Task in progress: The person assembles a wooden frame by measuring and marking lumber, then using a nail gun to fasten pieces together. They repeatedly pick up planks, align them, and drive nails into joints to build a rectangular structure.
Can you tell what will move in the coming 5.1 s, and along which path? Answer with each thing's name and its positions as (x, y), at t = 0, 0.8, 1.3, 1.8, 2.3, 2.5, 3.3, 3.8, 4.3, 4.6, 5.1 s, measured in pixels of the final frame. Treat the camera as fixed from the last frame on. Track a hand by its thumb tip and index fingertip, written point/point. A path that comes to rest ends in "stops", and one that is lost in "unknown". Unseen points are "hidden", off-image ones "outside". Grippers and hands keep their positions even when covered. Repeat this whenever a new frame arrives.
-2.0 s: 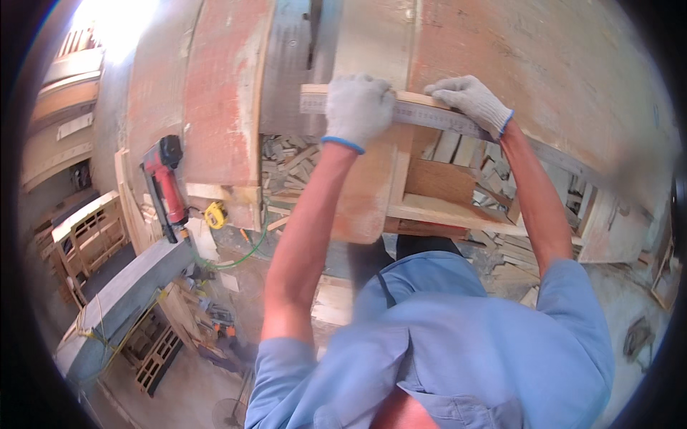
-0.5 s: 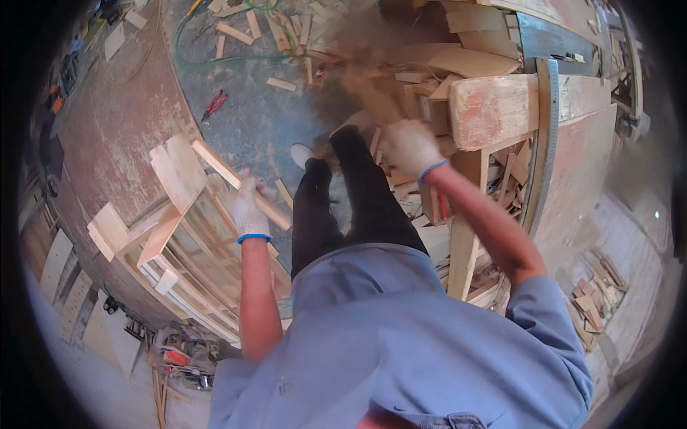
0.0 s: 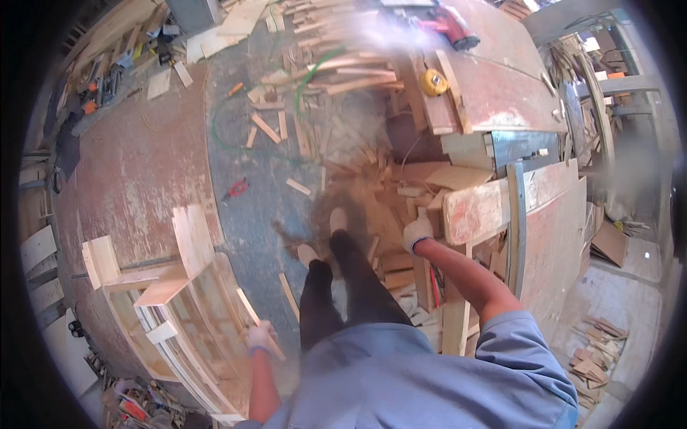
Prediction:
red pneumatic nail gun: (442, 26) (437, 24) (410, 2) (315, 190) (321, 262) (319, 256) (303, 273) (289, 311) (273, 313) (281, 310) (279, 309)
narrow wooden strip: (261, 324) (283, 308) (270, 287) stops
short pale wooden plank: (162, 332) (162, 332) (162, 332) (162, 332) (160, 335) (158, 333) (150, 343) (173, 328) (174, 327) (179, 327) (181, 324)
left hand: (266, 321)/(266, 323) (288, 323)/(283, 328) (272, 341)/(268, 343) (207, 342)/(202, 338) (188, 318)/(173, 313) (188, 323)/(177, 319) (145, 348)/(145, 342) (153, 323)/(160, 317) (151, 322)/(157, 314) (154, 319)/(159, 311) (155, 316)/(160, 308)
right hand: (405, 238)/(411, 234) (427, 26)/(430, 26) outside/(425, 1) (338, 176)/(342, 180) (342, 262)/(348, 264) (338, 261)/(346, 258) (324, 277)/(330, 278) (307, 316)/(313, 317) (291, 321)/(296, 317) (301, 316)/(306, 316) (298, 315)/(305, 313)

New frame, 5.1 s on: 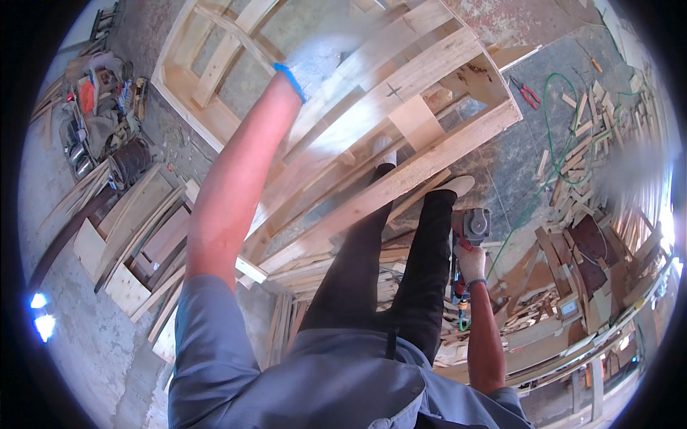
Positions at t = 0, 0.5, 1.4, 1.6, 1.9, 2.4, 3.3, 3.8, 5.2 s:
red pneumatic nail gun: (470, 233) (465, 232) (499, 206) (475, 200) (440, 187) (439, 180) (438, 182) (502, 212) (505, 253)
short pale wooden plank: (408, 115) (407, 114) (356, 94) (323, 83) (282, 72) hidden hidden (398, 112) (414, 123)
left hand: (354, 37)/(370, 40) (353, 28)/(369, 38) (325, 25)/(324, 25) (302, 17)/(303, 16) (286, 9)/(286, 11) (292, 7)/(294, 3) (293, 17)/(299, 9) (343, 29)/(346, 41) (380, 27)/(369, 53)
right hand: (459, 246)/(461, 251) (453, 246)/(456, 245) (499, 226)/(489, 224) (481, 218)/(472, 231) (449, 208)/(443, 227) (447, 203)/(437, 206) (448, 205)/(426, 204) (509, 234)/(485, 224) (456, 285)/(458, 292)

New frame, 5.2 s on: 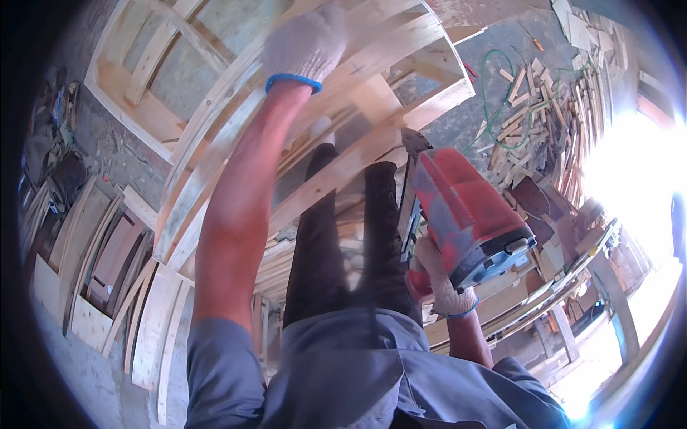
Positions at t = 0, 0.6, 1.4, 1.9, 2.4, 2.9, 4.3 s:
red pneumatic nail gun: (462, 214) (463, 218) (464, 222) (458, 214) (469, 163) (458, 151) (428, 169)
left hand: (337, 6)/(320, 32) (335, 12)/(319, 27) (336, 14)/(318, 27) (338, 7)/(320, 35) (335, 26)/(319, 36) (341, 23)/(323, 48) (334, 26)/(319, 55)
right hand: (420, 249)/(423, 256) (424, 256)/(428, 264) (427, 264)/(429, 273) (423, 254)/(427, 260) (424, 213)/(428, 236) (397, 197)/(400, 227) (379, 210)/(384, 225)

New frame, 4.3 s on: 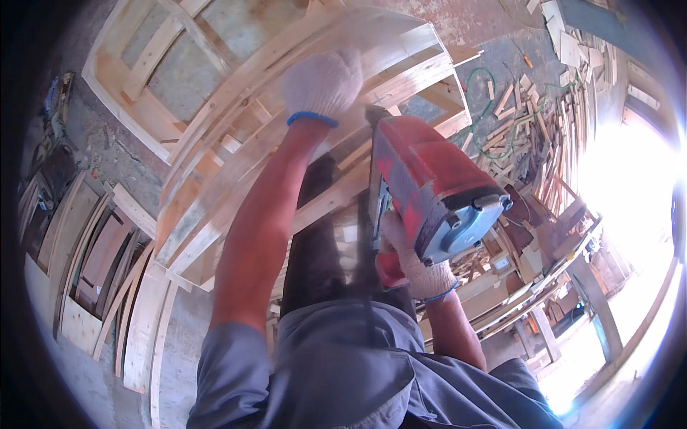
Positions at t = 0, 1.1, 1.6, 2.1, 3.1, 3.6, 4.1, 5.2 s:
red pneumatic nail gun: (429, 188) (446, 140) (445, 139) (444, 147) (440, 149) (435, 233) (366, 272) (329, 271)
left hand: (353, 50)/(335, 75) (348, 57)/(337, 76) (348, 59)/(338, 77) (344, 54)/(334, 80) (348, 57)/(337, 67) (342, 42)/(326, 51) (285, 164)/(286, 140) (246, 144)/(237, 146)
right hand: (387, 221)/(390, 234) (407, 182)/(412, 201) (408, 187)/(413, 209) (403, 187)/(406, 202) (406, 198)/(409, 189) (405, 263)/(413, 256) (354, 281)/(356, 282) (309, 282)/(308, 285)

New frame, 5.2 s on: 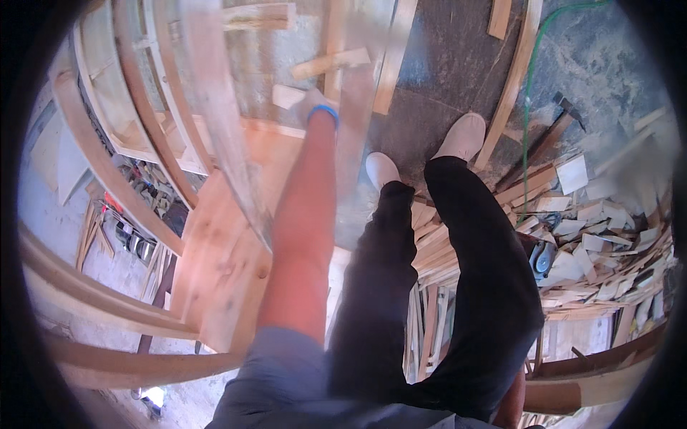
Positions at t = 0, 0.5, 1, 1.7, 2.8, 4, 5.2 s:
red pneumatic nail gun: (539, 257) (544, 272) (555, 253) (477, 289) (464, 294) (483, 263) (449, 274)
short pale wooden plank: (292, 99) (442, 215) (207, 272) (204, 110) (442, 55) stops
pale wooden plank: hidden hidden hidden hidden hidden (490, 104) (166, 257)
left hand: (330, 91)/(324, 100) (444, 287)/(401, 223) (175, 341)/(161, 312) (149, 238)/(145, 200) (413, 195)/(417, 197) (448, 151)/(432, 100) (149, 276)/(142, 257)
right hand: (506, 281)/(506, 284) (522, 291)/(520, 295) (533, 275)/(534, 278) (453, 307)/(457, 306) (439, 305)/(440, 304) (461, 277)/(460, 276) (429, 294)/(434, 290)

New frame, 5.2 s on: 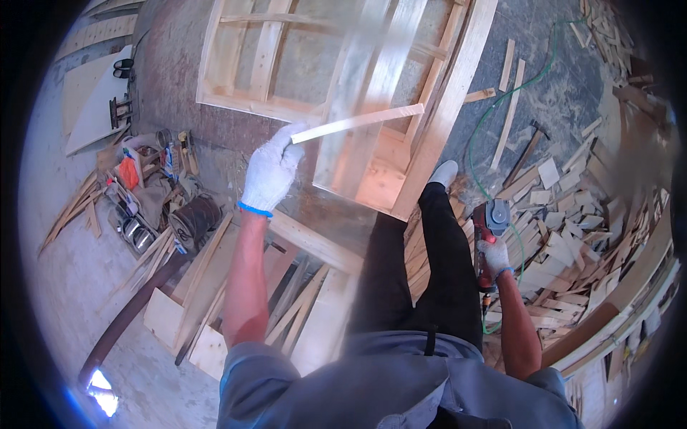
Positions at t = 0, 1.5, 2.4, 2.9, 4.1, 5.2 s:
red pneumatic nail gun: (491, 223) (463, 229) (468, 224) (464, 225) (462, 225) (454, 181)
pale wooden plank: (357, 122) (397, 134) (402, 140) (399, 141) (386, 138) hidden
left hand: (297, 148)/(300, 130) (336, 106)/(355, 106) (341, 111)/(359, 111) (332, 104)/(350, 103) (335, 99)/(345, 96) (283, 95)/(284, 87)
right hand: (479, 243)/(480, 244) (452, 246)/(456, 249) (453, 242)/(457, 246) (449, 244)/(454, 248) (450, 242)/(453, 244) (469, 204)/(466, 218)

